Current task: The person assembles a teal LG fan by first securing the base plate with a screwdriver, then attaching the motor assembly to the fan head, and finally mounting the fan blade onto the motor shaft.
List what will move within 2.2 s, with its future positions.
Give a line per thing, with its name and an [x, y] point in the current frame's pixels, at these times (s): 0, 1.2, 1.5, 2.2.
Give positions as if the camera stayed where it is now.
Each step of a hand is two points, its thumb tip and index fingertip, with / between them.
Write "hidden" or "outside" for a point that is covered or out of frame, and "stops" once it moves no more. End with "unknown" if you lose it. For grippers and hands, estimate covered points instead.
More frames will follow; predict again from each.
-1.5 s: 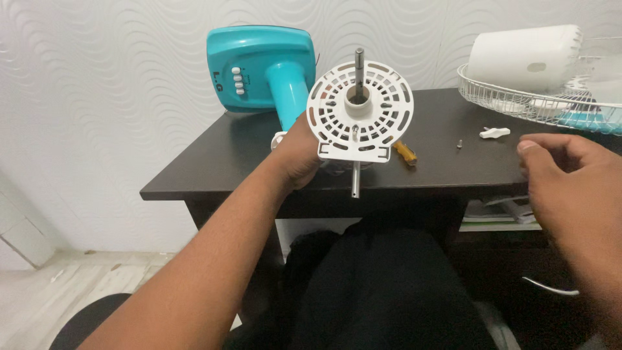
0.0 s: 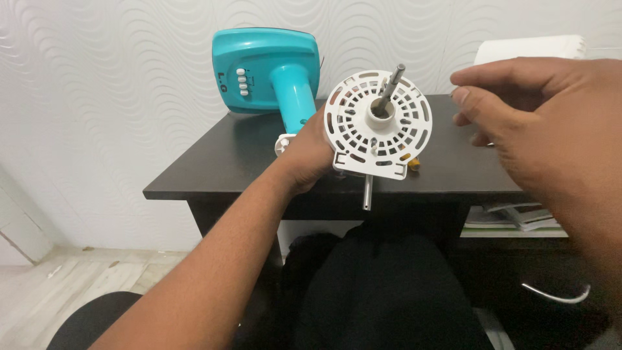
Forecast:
fan motor with white slotted plate: [377, 124] [382, 128] [394, 173] [431, 245]
teal fan base with neck: [270, 76] [270, 76] [270, 76] [256, 98]
small metal screw: hidden [435, 128] [453, 172] [488, 254]
left hand: [367, 133]/[366, 103] [371, 151]/[375, 121] [392, 200]/[397, 169] [421, 261]/[430, 227]
right hand: [463, 98]/[464, 87] [442, 139]/[450, 138] [465, 186]/[478, 190] [496, 265]/[508, 263]

